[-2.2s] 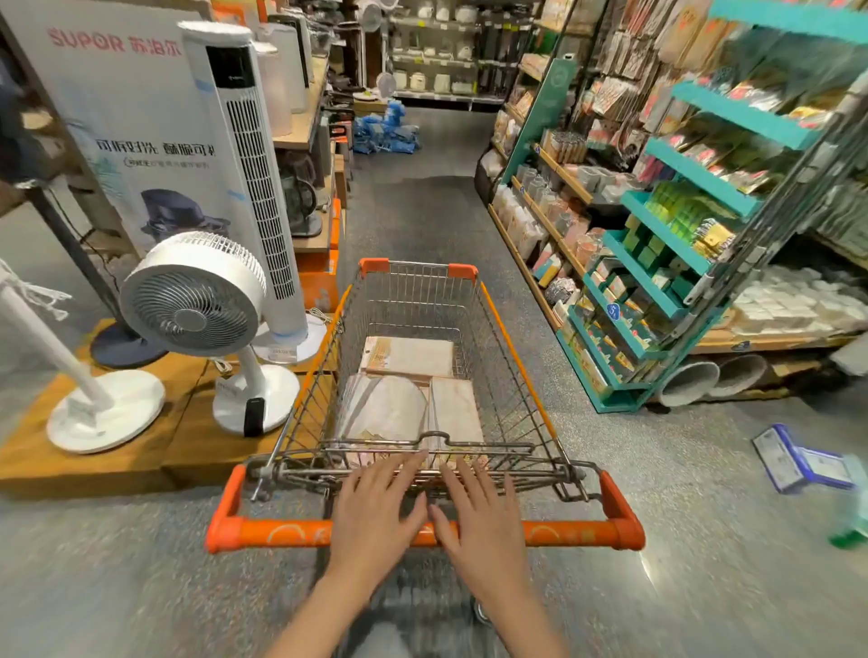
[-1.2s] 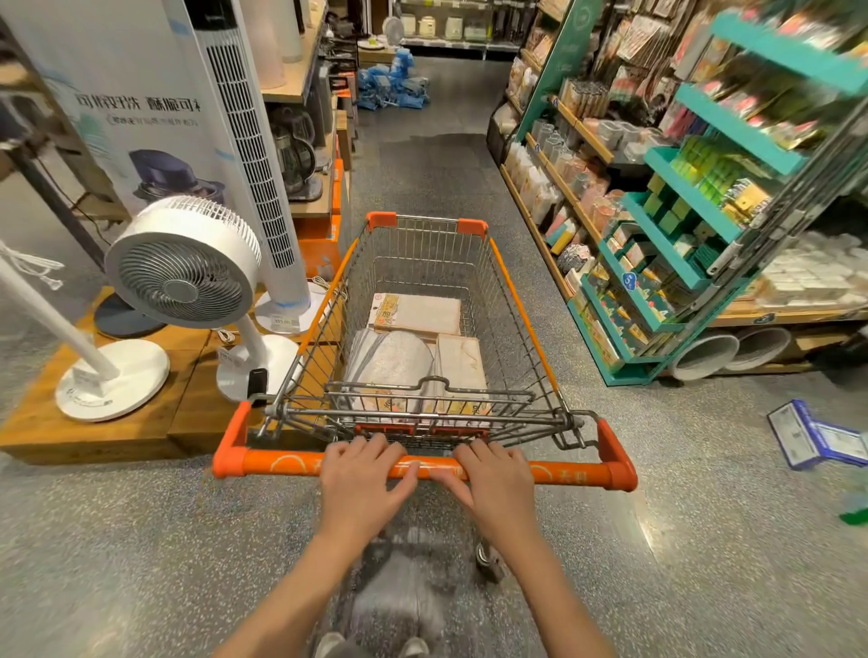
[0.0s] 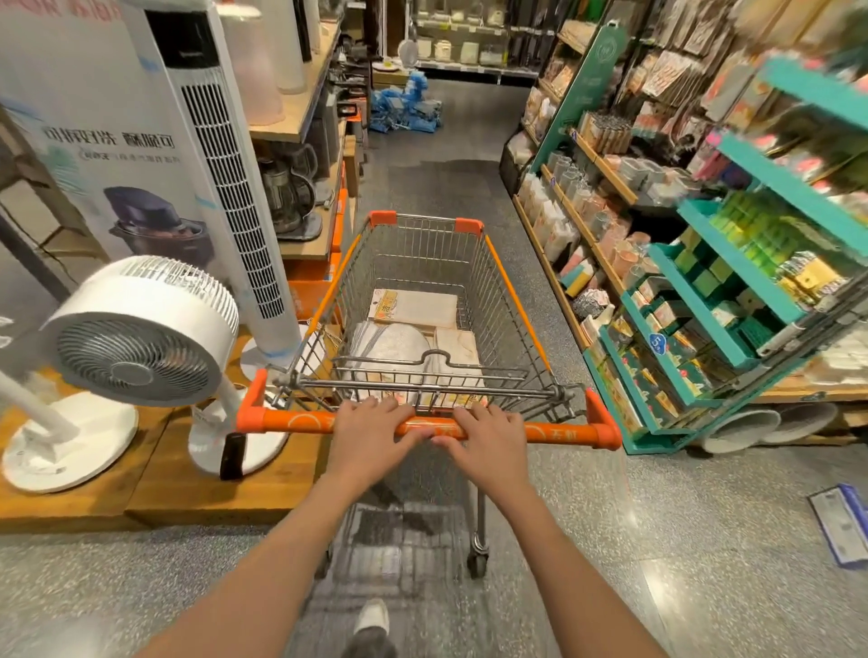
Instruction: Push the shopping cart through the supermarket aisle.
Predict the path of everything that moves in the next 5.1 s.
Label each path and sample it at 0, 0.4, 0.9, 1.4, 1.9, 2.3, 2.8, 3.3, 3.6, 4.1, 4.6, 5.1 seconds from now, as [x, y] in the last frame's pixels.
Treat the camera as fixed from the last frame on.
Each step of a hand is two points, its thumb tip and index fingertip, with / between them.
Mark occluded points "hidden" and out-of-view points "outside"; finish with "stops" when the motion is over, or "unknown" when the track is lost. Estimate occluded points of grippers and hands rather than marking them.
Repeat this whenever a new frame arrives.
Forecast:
wire shopping cart with orange handle: [426, 332] [425, 274] [439, 229] [455, 199] [459, 178] [455, 158] [452, 141] [449, 126] [445, 120] [436, 107] [426, 99] [421, 96]
left hand: [434, 424]/[415, 408] [433, 338]/[420, 339] [445, 278]/[431, 282] [463, 225]/[446, 241] [468, 197]/[453, 212] [464, 171]/[451, 188] [462, 146]/[450, 165] [462, 120]/[450, 140] [459, 113]/[448, 132] [452, 94]/[439, 112] [440, 85]/[432, 100] [434, 81]/[427, 95]
right hand: [435, 435]/[456, 424] [434, 353]/[453, 348] [447, 286]/[461, 286] [461, 238]/[471, 246] [467, 211]/[475, 210] [463, 185]/[473, 188] [460, 161]/[469, 165] [458, 139]/[469, 142] [457, 126]/[466, 130] [448, 110]/[455, 115] [439, 94]/[444, 101] [448, 86]/[448, 88]

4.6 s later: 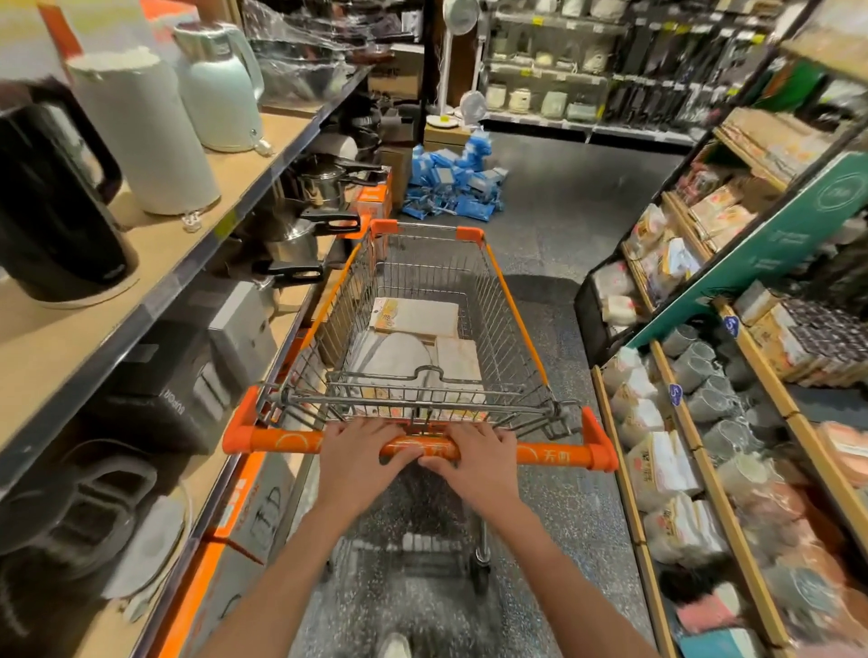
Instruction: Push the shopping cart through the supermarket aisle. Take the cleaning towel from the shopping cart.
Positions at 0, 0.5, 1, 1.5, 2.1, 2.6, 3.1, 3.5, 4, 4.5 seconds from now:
wire shopping cart with orange handle: [422, 343] [421, 311] [426, 297] [423, 304] [421, 300] [416, 316] [391, 262] stops
left hand: [422, 441]/[404, 436] [421, 376]/[406, 385] [446, 318]/[442, 321] [475, 298]/[466, 283] [512, 282]/[493, 295] [487, 291]/[479, 300] [490, 272]/[482, 283] [447, 271]/[434, 271] [425, 265]/[405, 264] [401, 283]/[377, 282]
right hand: [420, 453]/[443, 429] [460, 388]/[466, 372] [479, 343]/[476, 336] [489, 333]/[485, 325] [520, 295]/[510, 289] [523, 256]/[498, 275] [510, 294]/[494, 287] [480, 267]/[458, 265] [433, 254]/[418, 250] [394, 272]/[383, 266]

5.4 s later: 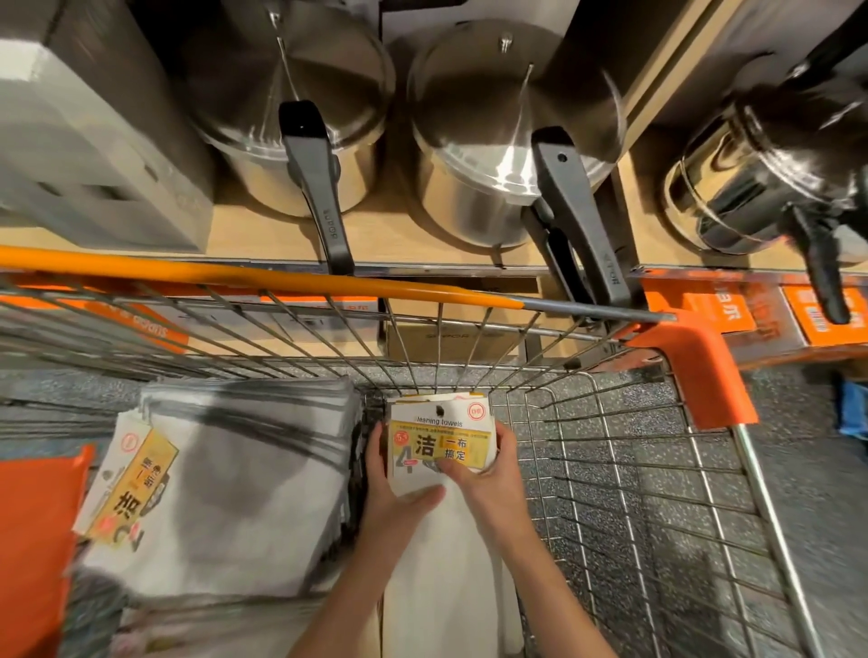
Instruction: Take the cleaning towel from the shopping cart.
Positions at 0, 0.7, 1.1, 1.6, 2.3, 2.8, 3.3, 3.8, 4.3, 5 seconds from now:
white cleaning towel pack with yellow label: [442, 529] [442, 538] [444, 552] [462, 564] hidden hidden hidden hidden hidden hidden
left hand: [455, 492]/[394, 425] [441, 506]/[389, 438] [446, 522]/[429, 474] [480, 530]/[402, 433] unknown
right hand: [438, 469]/[475, 426] [429, 480]/[471, 425] [433, 493]/[467, 443] [468, 504]/[512, 424] unknown

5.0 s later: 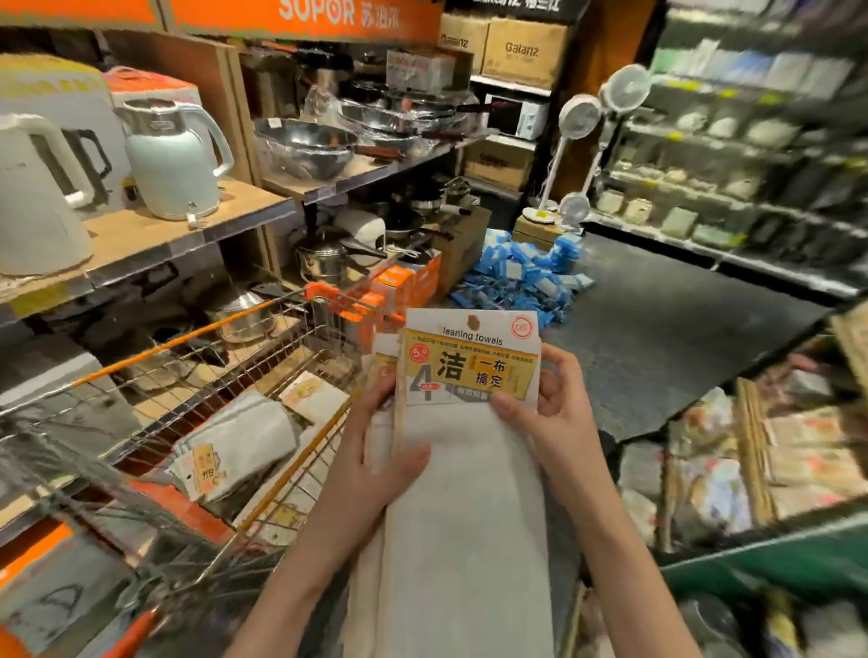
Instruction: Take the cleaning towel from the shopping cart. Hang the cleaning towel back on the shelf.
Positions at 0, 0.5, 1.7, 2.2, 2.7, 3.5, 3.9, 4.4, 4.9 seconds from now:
white cleaning towel pack with yellow label: [469, 478] outside hidden hidden hidden hidden hidden hidden hidden
left hand: [434, 452]/[401, 373] outside/[688, 553] unknown
right hand: [486, 402]/[520, 351] outside unknown

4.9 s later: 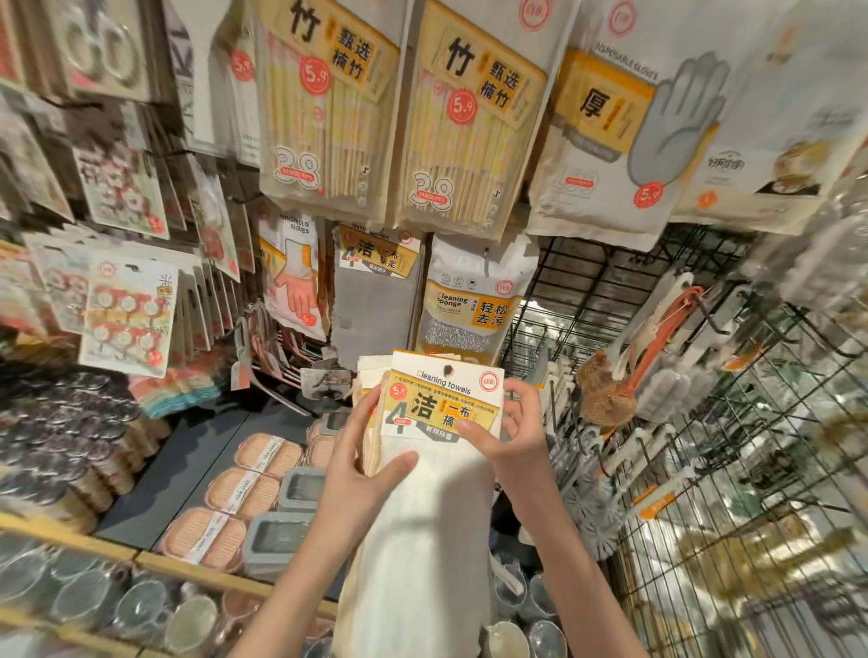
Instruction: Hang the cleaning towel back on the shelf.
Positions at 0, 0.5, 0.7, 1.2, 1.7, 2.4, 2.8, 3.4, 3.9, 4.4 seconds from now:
white cleaning towel pack with yellow label: [431, 502] [444, 493] [465, 488] [499, 509] [501, 492] [501, 450] [498, 433] [527, 416] stops
white cleaning towel pack with yellow label: hidden [379, 452] [397, 463] [433, 453] [445, 436] [458, 417] [463, 428] [453, 482] [455, 492] [495, 502]
white cleaning towel pack with yellow label: hidden hidden hidden hidden hidden hidden hidden hidden [376, 449] [392, 467]
left hand: [418, 460]/[386, 390] [413, 440]/[381, 385] [405, 441]/[377, 380] [371, 439]/[358, 381] [359, 440]/[342, 384] [374, 439]/[346, 375] [385, 441]/[345, 370] [412, 452]/[368, 381] [418, 455]/[380, 385] [374, 438]/[361, 379]
right hand: [456, 425]/[489, 388] [487, 410]/[514, 379] [510, 412]/[536, 380] [531, 449]/[553, 425] [525, 441]/[545, 421] [530, 422]/[537, 398] [520, 420]/[537, 403] [444, 408]/[452, 376] [470, 425]/[483, 383] [523, 449]/[543, 418]

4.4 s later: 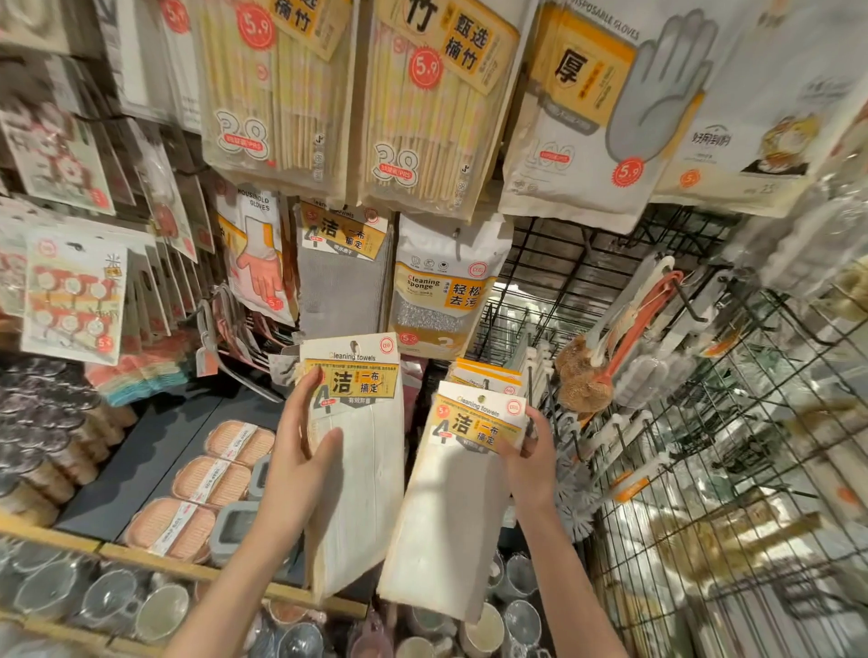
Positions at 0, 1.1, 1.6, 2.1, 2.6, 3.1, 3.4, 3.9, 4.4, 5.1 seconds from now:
white cleaning towel pack with yellow label: [453, 502] [480, 447] [475, 436] [471, 418] [503, 390] [503, 390] [503, 390] hidden hidden hidden
white cleaning towel pack with yellow label: [353, 461] [356, 454] [353, 455] [367, 465] [388, 481] [397, 502] [444, 495] [468, 485] [465, 463] [462, 426]
left hand: [335, 431]/[319, 369] [335, 423]/[317, 364] [332, 427]/[315, 367] [344, 432]/[328, 371] [366, 441]/[353, 377] [378, 455]/[373, 393] [366, 442]/[372, 407] [353, 439]/[363, 426] [346, 442]/[354, 428] [312, 437]/[320, 423]
right hand: [496, 439]/[517, 408] [506, 426]/[511, 414] [506, 415]/[511, 402] [488, 403]/[498, 387] [425, 409]/[435, 373] [440, 435]/[447, 382] [476, 436]/[492, 390] [502, 444]/[519, 403] [504, 421]/[512, 386] [498, 410]/[508, 375]

